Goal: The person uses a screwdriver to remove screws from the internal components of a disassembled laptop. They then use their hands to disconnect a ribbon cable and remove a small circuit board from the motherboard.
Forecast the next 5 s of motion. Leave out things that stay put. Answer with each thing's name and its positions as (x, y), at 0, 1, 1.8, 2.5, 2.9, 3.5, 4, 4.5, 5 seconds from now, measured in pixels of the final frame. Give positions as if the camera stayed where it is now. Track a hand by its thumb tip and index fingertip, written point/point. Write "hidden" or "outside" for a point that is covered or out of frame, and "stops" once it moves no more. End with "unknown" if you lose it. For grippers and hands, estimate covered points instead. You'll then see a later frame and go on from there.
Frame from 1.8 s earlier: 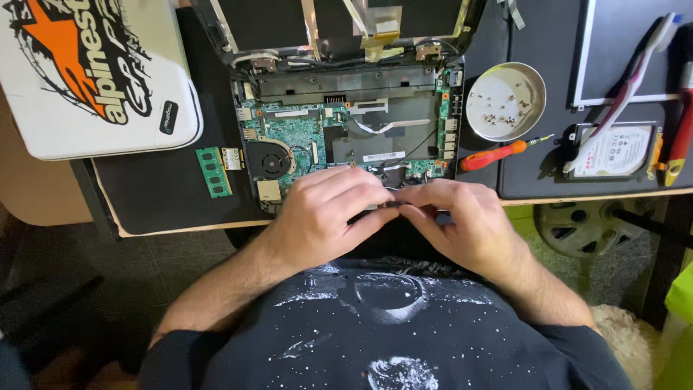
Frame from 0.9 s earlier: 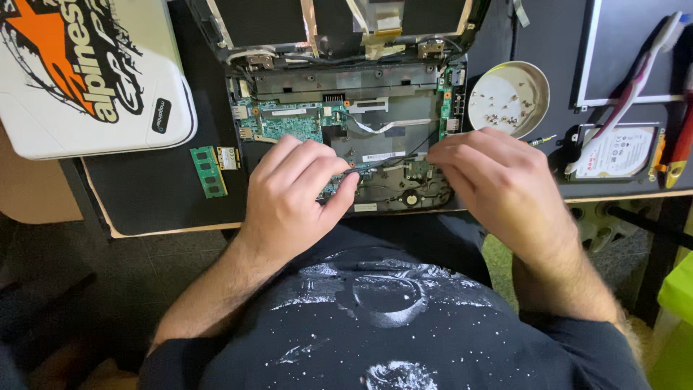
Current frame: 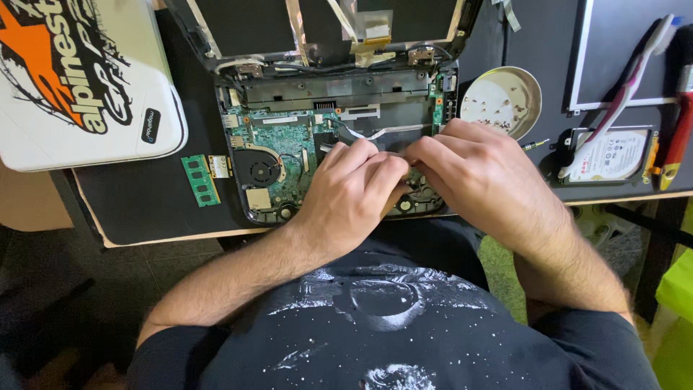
orange-red screwdriver: (533, 145) (533, 145) (533, 145) (533, 145) (504, 167) (513, 175) (474, 164) stops
left hand: (404, 178)/(394, 173) (406, 173)/(398, 177) (399, 171)/(401, 184) (404, 187)/(400, 178) (403, 179)/(403, 179) (409, 184)/(414, 159) (407, 177)/(417, 163) (406, 181)/(405, 170) (402, 180)/(412, 168)
right hand: (414, 158)/(417, 158) (414, 194)/(424, 166) (424, 167)/(431, 172) (500, 161)/(508, 157) (490, 154)/(493, 169) (500, 173)/(532, 165) (463, 163)/(497, 156) (461, 165)/(494, 157) (461, 161)/(491, 150)

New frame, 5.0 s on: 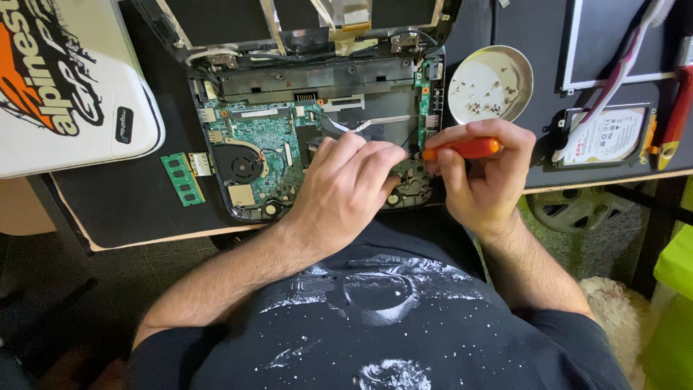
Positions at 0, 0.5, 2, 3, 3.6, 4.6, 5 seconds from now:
orange-red screwdriver: (455, 151) (445, 134) (427, 121) (434, 119) stops
left hand: (390, 169)/(399, 157) (393, 171)/(386, 160) (382, 154)/(383, 155) (379, 154)/(378, 158) (377, 159)/(380, 160) (367, 156)/(375, 153) (374, 155)/(376, 149)
right hand: (450, 147)/(479, 134) (445, 128)/(465, 111) (422, 114)/(439, 80) stops

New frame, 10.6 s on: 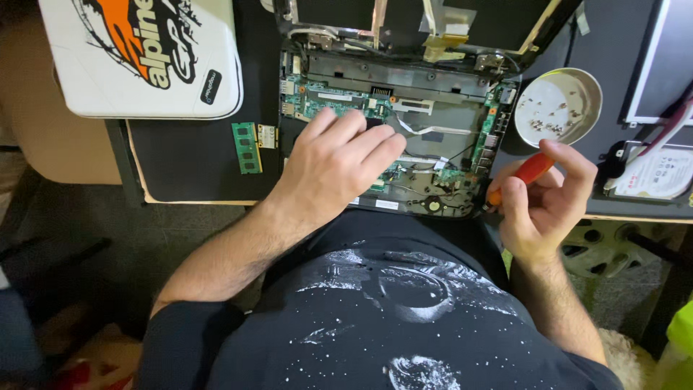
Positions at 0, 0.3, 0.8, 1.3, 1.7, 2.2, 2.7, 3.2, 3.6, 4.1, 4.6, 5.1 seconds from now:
thin black wire: (460, 153) (460, 153) (460, 153) (460, 153) (460, 153) (460, 153) (460, 153) (460, 153) (464, 159) (460, 160) (455, 162) (446, 132)
left hand: (382, 128)/(390, 142) (388, 136)/(399, 137) (371, 159)/(384, 162) (365, 174)/(374, 180) (376, 175)/(377, 175) (375, 178)/(381, 171) (361, 171)/(372, 191) (405, 169)/(389, 166) (371, 157)/(388, 172) (406, 175)/(381, 161) (405, 162)/(396, 175) (397, 122)/(384, 111)
right hand: (517, 174)/(544, 151) (508, 174)/(534, 151) (506, 174)/(533, 148) (504, 172)/(530, 149) (503, 171)/(529, 149) (501, 173)/(528, 148) (500, 170)/(528, 145) (501, 173)/(528, 147) stops

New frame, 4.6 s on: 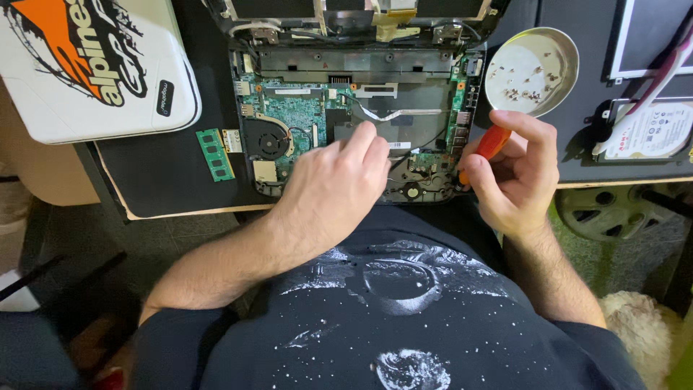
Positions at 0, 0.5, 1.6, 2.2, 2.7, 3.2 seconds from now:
orange-red screwdriver: (483, 152) (485, 150) (565, 67) (558, 89) stops
thin black wire: (418, 147) (408, 115) (406, 134) stops
left hand: (377, 151)/(369, 165) (364, 109)/(347, 99) (278, 181)/(259, 197) (299, 203)/(264, 206) (309, 206)/(274, 204) (319, 172)/(304, 152)
right hand: (475, 153)/(499, 122) (476, 154)/(503, 120) (581, 83)/(593, 59) (509, 119)/(505, 132) (455, 167)/(461, 177) (469, 167)/(470, 174)

